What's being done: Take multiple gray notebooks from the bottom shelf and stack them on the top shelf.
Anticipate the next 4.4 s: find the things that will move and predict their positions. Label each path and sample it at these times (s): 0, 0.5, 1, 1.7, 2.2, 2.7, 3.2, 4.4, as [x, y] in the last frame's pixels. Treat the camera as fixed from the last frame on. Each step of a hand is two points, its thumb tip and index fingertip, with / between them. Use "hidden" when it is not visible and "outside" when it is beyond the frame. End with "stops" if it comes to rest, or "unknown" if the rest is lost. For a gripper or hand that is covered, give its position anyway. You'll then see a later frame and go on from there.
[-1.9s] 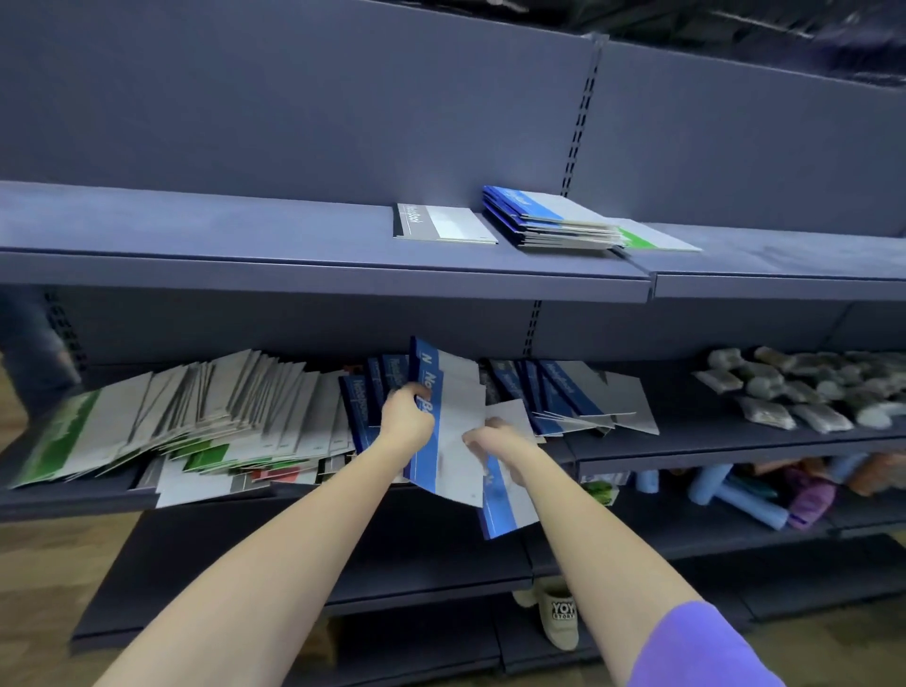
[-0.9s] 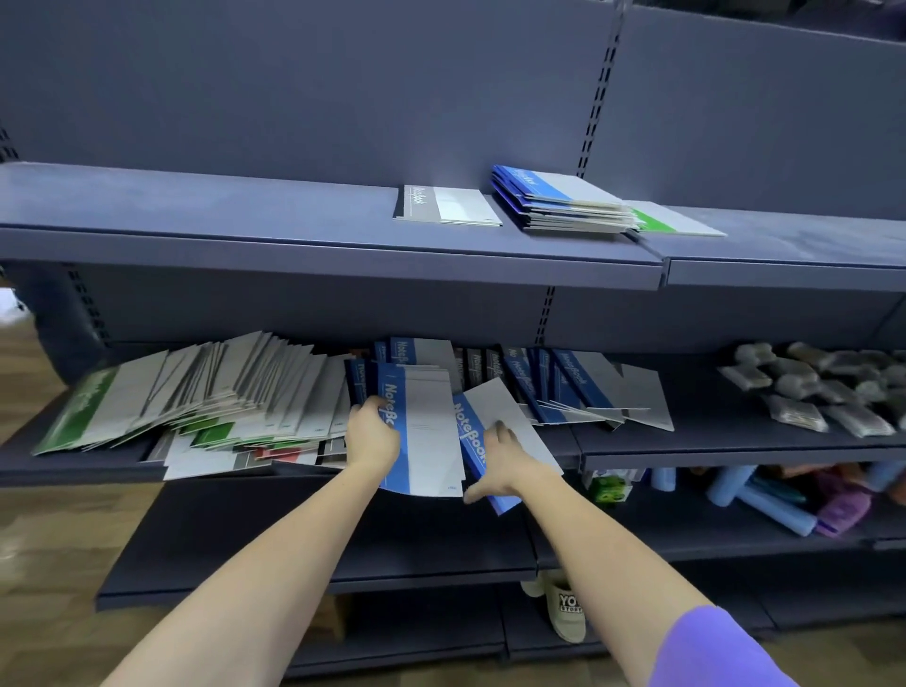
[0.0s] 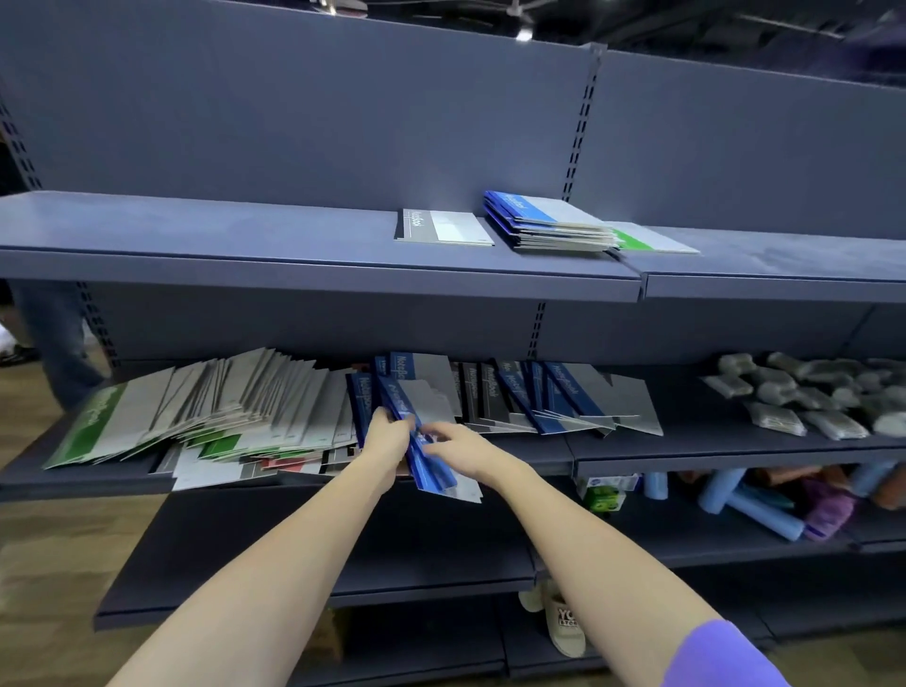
bunch of blue and white notebooks: [429, 439] [538, 396] [665, 419] [525, 216] [465, 189] [441, 211] [432, 177] [440, 194]
blue and white notebook: [429, 432] [542, 394] [679, 413] [530, 195] [479, 166] [539, 195] [565, 203] hidden
left hand: [410, 414]/[403, 415] [518, 369]/[516, 363] [642, 365]/[630, 379] [490, 167]/[487, 187] [432, 148]/[426, 165] [412, 182]/[415, 189] [394, 165]/[398, 174] [415, 164]/[401, 171]
right hand: [427, 448]/[419, 431] [567, 393]/[573, 410] [731, 433]/[732, 445] [564, 215]/[564, 220] [504, 168]/[522, 176] [579, 194]/[577, 192] [485, 143]/[498, 170] [487, 160]/[498, 183]

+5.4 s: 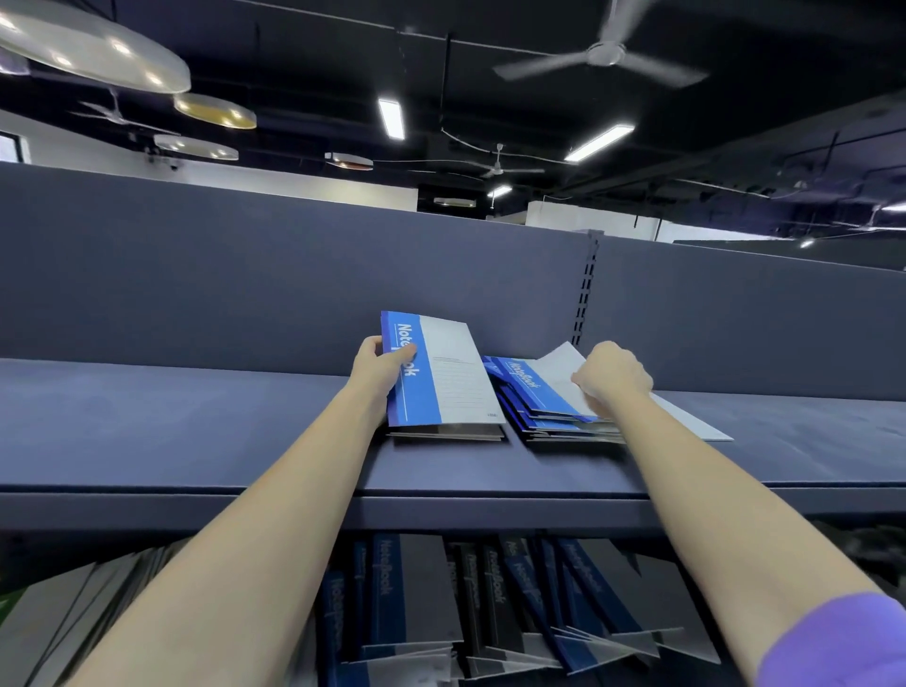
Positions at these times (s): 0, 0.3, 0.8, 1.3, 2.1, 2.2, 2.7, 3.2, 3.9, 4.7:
bunch of blue and white notebooks: [439, 371] [439, 370] [421, 359] [440, 363] [478, 342] [499, 347] [545, 378] [541, 380] [552, 382] [559, 379]
left hand: [413, 345]/[399, 347] [415, 345]/[401, 347] [406, 340]/[392, 343] [415, 343]/[400, 346] [412, 369]/[408, 357] [410, 368]/[408, 359] [409, 369]/[418, 369] [415, 369]/[425, 371] [472, 390]/[474, 400] [550, 591]/[552, 598]
right hand: [594, 379]/[596, 372] [524, 342]/[532, 352] [502, 335]/[515, 338] [576, 375]/[593, 364] [513, 322]/[519, 316] [535, 325]/[539, 320] [593, 384]/[603, 385] [588, 371]/[603, 386] [620, 390]/[637, 390] [618, 580]/[618, 571]

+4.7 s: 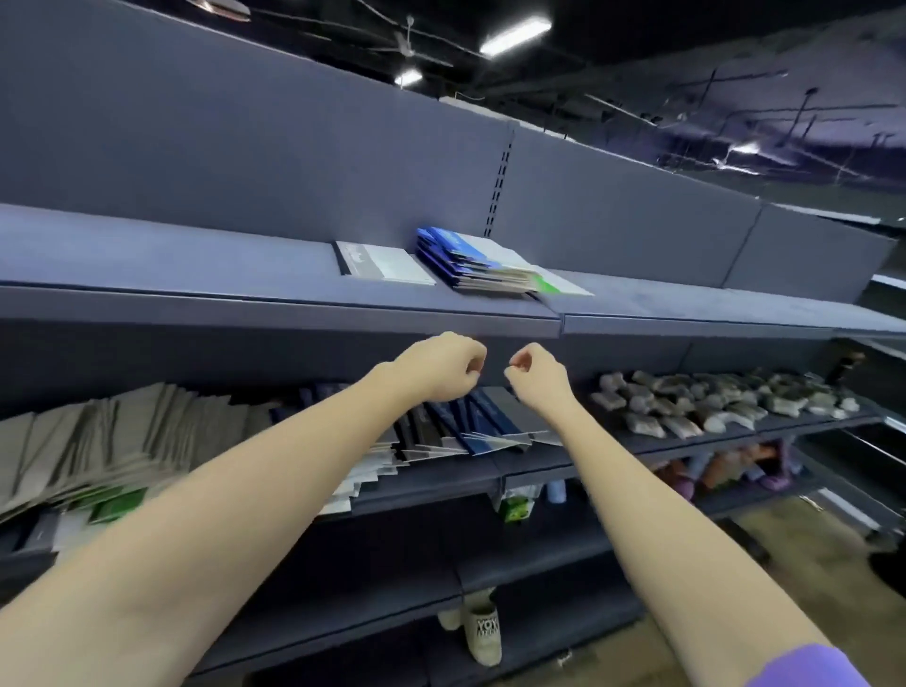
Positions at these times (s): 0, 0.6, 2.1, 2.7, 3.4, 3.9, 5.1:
bunch of gray and white notebooks: [422, 429] [422, 429] [413, 410] [386, 444] [399, 445] [394, 468] [524, 464]
blue and white notebook: hidden [452, 425] [452, 425] [452, 425] [425, 418] [379, 437] [542, 431]
left hand: [471, 369]/[471, 374] [384, 469]/[389, 450] [388, 445]/[367, 444] [363, 446]/[346, 442] [374, 441]/[350, 432] [371, 449]/[354, 434] [526, 426]/[503, 388]
right hand: [512, 369]/[512, 366] [444, 467]/[438, 464] [444, 431]/[441, 411] [428, 464]/[423, 448] [461, 452]/[447, 440] [421, 453]/[421, 458] [564, 458]/[565, 453]

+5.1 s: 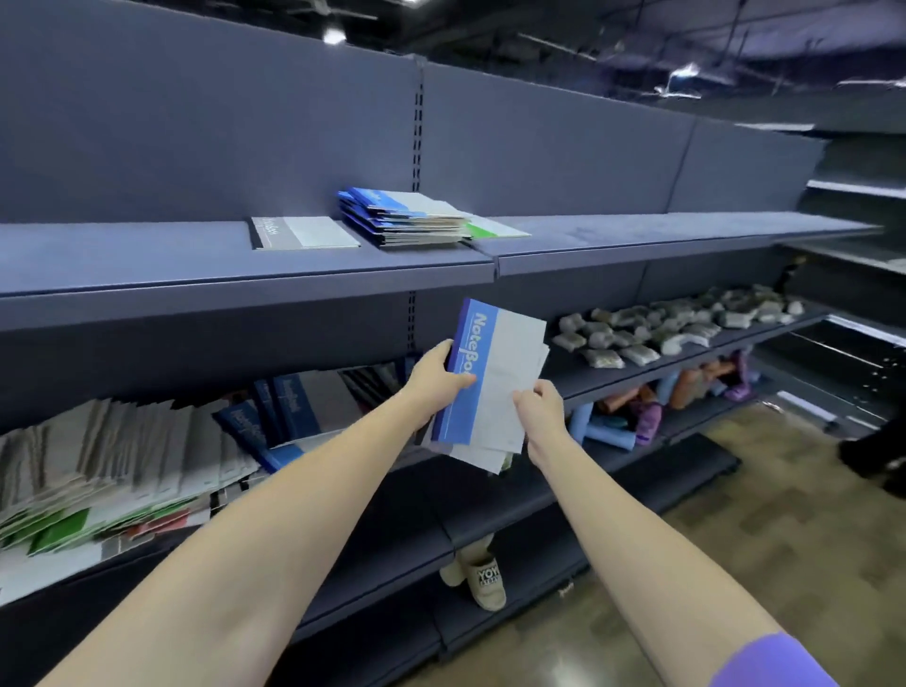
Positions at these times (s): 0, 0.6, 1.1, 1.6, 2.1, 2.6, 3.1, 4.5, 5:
bunch of gray and white notebooks: [481, 411] [389, 243] [320, 198] [298, 200] [290, 206] [250, 210] [186, 205] [189, 201] [151, 195]
blue and white notebook: [494, 375] [389, 197] [351, 162] [398, 200] [409, 203] stops
gray and white notebook: hidden hidden [327, 197] [305, 198] [294, 203] [263, 207] [282, 218] [331, 241] hidden
gray and white notebook: hidden hidden hidden hidden hidden hidden [192, 200] [213, 192] [278, 219]
left hand: [473, 372]/[449, 339] [364, 189]/[351, 177] [296, 152]/[289, 153] [263, 174]/[253, 175] [260, 182]/[242, 177] [206, 185]/[175, 190] [172, 197]/[152, 182] [155, 191]/[142, 181] [125, 190]/[108, 176]
right hand: [518, 397]/[518, 392] [423, 217]/[422, 202] [394, 159]/[401, 159] [439, 193]/[437, 190] [347, 181]/[349, 190] [295, 203]/[310, 201] [329, 211]/[330, 204] [272, 201]/[275, 192] [308, 231]/[318, 217]

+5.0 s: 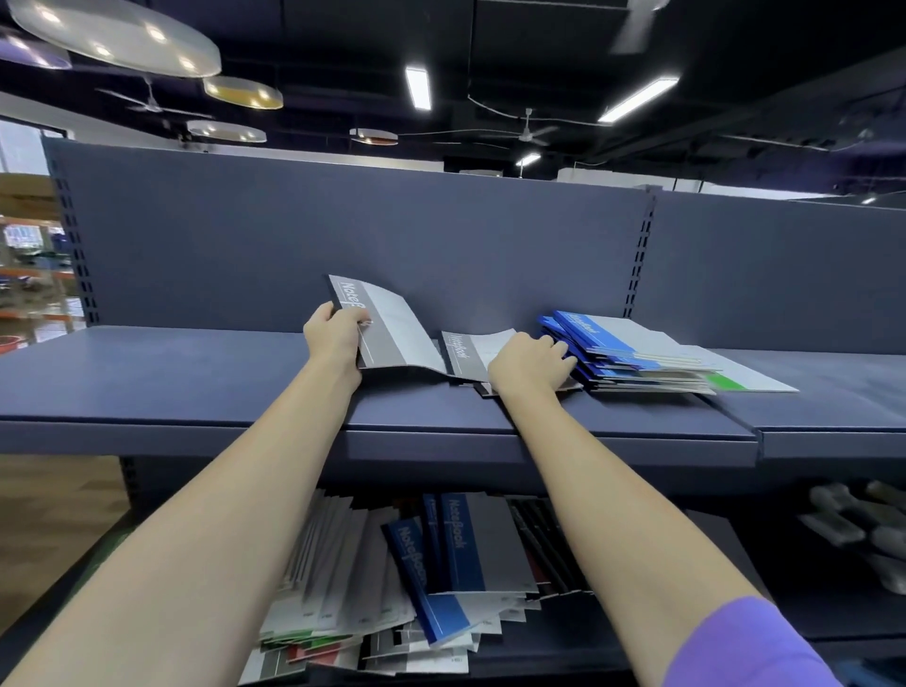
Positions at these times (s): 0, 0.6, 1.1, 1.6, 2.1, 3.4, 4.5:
bunch of gray and white notebooks: [385, 327] [404, 314] [484, 340] [482, 357] [474, 362] stops
gray and white notebook: [488, 356] [525, 373] hidden hidden hidden hidden hidden
left hand: [367, 323]/[358, 310] [378, 315]/[371, 306] [411, 340]/[395, 317] [423, 341]/[416, 326] [438, 351]/[433, 339] [474, 386]/[454, 356] [571, 612]/[578, 573]
right hand: [513, 364]/[523, 349] [484, 300]/[471, 334] [529, 336]/[531, 322] [519, 357]/[532, 348] [516, 352]/[509, 353] [492, 387]/[507, 369] [658, 645]/[651, 604]

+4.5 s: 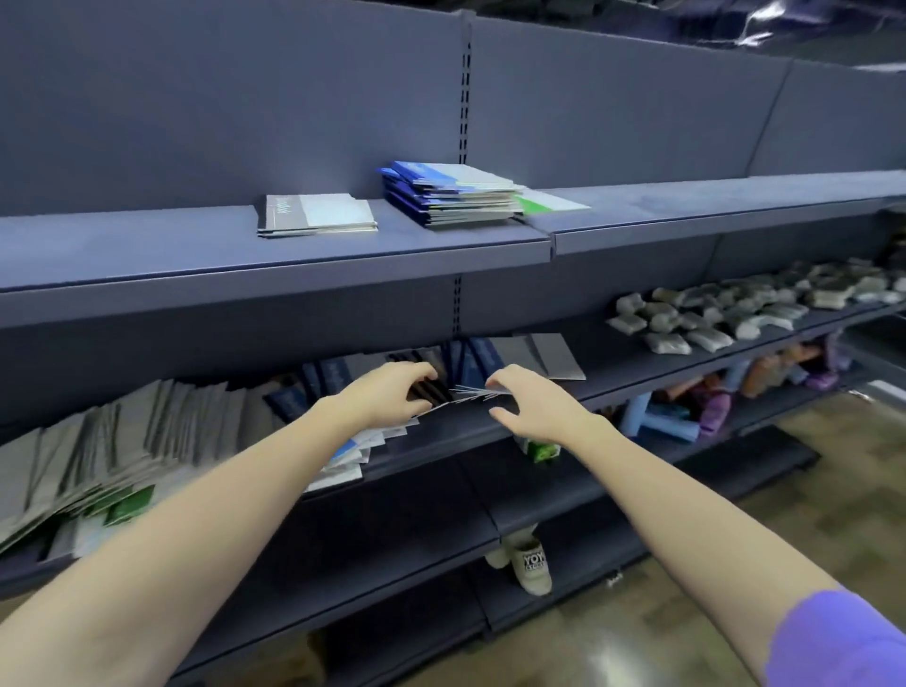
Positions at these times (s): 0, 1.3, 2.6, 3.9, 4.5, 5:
fanned bunch of blue and white notebooks: [484, 364] [507, 363] [505, 369] [538, 373] [522, 289] [442, 178]
left hand: [428, 403]/[433, 377] [491, 397]/[475, 375] [479, 397]/[484, 378] [486, 372]/[506, 353] [429, 279]/[468, 258] [359, 178]/[388, 129]
right hand: [492, 407]/[488, 384] [525, 400]/[516, 379] [529, 376]/[532, 378] [574, 374]/[562, 365] [548, 273]/[547, 267] [484, 167]/[485, 161]

